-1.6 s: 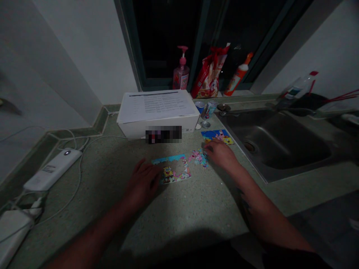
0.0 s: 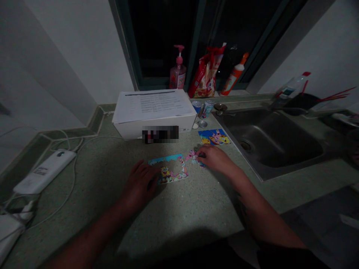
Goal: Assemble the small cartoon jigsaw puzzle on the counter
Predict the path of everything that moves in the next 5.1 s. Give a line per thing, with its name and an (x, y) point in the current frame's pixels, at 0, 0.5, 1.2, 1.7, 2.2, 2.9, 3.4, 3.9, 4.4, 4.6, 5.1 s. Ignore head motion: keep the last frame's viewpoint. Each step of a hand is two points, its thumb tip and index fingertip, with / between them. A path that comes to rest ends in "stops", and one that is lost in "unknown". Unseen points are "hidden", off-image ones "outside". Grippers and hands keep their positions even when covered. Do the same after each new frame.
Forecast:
small multicolored puzzle piece: hidden hidden hidden (201, 160) (188, 160) (166, 176) (164, 171) (172, 164) (170, 169) stops
left hand: (156, 177)/(162, 173) (156, 176)/(162, 173) (155, 176)/(162, 172) (155, 176)/(162, 172) (156, 176)/(161, 174) (163, 182)/(166, 180) (162, 180)/(163, 179) (159, 179)/(164, 174) (161, 180)/(167, 176) stops
right hand: (198, 158)/(196, 156) (200, 158)/(197, 159) (204, 161)/(200, 162) (202, 163)/(202, 163) (190, 162)/(187, 160) (164, 179)/(168, 176) (167, 179)/(166, 175) (175, 166)/(173, 163) (174, 169)/(171, 166) stops

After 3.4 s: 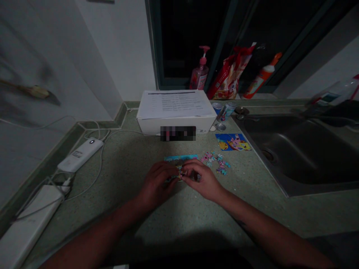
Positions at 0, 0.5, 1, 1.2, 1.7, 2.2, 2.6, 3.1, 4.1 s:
small multicolored puzzle piece: (180, 169) (187, 164) (184, 168) (184, 168) (183, 169) (183, 169) (182, 169) (182, 169) hidden
right hand: (182, 177)/(182, 173) (190, 165)/(188, 162) (188, 169)/(185, 165) (188, 169)/(185, 165) (186, 168)/(184, 165) (185, 169)/(183, 166) (186, 168)/(183, 167) (187, 168)/(183, 169) (195, 166)/(189, 165)

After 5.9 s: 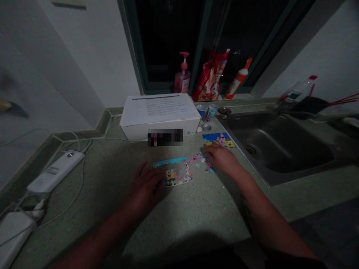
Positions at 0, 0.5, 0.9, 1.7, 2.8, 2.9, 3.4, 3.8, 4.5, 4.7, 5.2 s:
small yellow and blue puzzle piece: hidden hidden (199, 155) (169, 176) (173, 171) (172, 170) (171, 170) (168, 172) stops
right hand: (207, 154)/(202, 154) (203, 154)/(199, 152) (199, 156)/(199, 156) (170, 180)/(172, 180) (178, 173)/(174, 175) (178, 173)/(174, 175) (175, 175)/(172, 175) (174, 179)/(170, 177) stops

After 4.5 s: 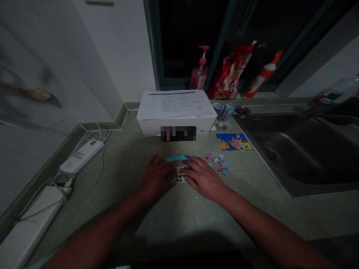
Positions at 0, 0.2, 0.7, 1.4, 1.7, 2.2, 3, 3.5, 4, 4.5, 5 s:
pink puzzle piece: hidden hidden hidden hidden hidden hidden hidden (202, 160) (205, 162) (185, 172) (181, 177)
left hand: (172, 171)/(176, 171) (172, 171)/(176, 171) (171, 171)/(177, 171) (170, 170)/(177, 168) (170, 171)/(177, 167) (163, 165)/(166, 166) (166, 168)/(168, 167) (166, 167)/(168, 167) (165, 167)/(169, 168) (176, 176)/(179, 175) (176, 178)/(180, 177)
right hand: (185, 176)/(180, 173) (185, 176)/(180, 173) (186, 176)/(180, 173) (185, 176)/(180, 173) (186, 175)/(180, 173) (228, 146)/(223, 144) (222, 161)/(218, 161) (204, 163)/(201, 159) (208, 164)/(207, 164) (186, 172)/(187, 172) (181, 178)/(184, 177)

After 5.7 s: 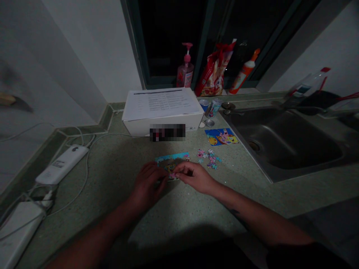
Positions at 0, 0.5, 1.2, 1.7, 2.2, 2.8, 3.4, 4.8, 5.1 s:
right hand: (175, 175)/(174, 174) (179, 172)/(176, 172) (175, 176)/(176, 177) (181, 170)/(180, 171) (203, 154)/(199, 153) (204, 153)/(202, 153) (210, 152)/(206, 152) (208, 155)/(206, 155) (201, 155)/(201, 156)

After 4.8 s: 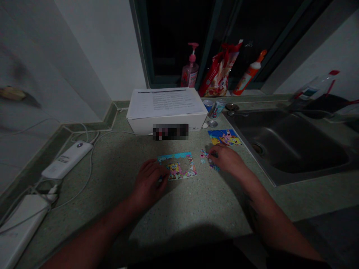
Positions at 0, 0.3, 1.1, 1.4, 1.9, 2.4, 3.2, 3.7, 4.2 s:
pink puzzle piece: hidden hidden (180, 185) (183, 193) (183, 196) stops
pink patterned puzzle piece: (209, 155) (204, 154) (192, 161) (187, 166) (186, 167) (184, 168) (184, 168) (179, 180) (177, 180)
left hand: (166, 174)/(168, 174) (166, 173)/(169, 174) (174, 185)/(178, 186) (180, 192)/(180, 195) (178, 195)/(177, 199) (176, 186)/(178, 186) (173, 181)/(177, 181) (175, 182)/(180, 179) (172, 180)/(175, 181)
right hand: (210, 156)/(209, 156) (203, 156)/(203, 156) (195, 162)/(188, 160) (188, 167)/(184, 167) (187, 167)/(186, 168) (185, 167)/(185, 168) (186, 168)/(182, 167) (177, 179)/(179, 177) (179, 180)/(180, 179)

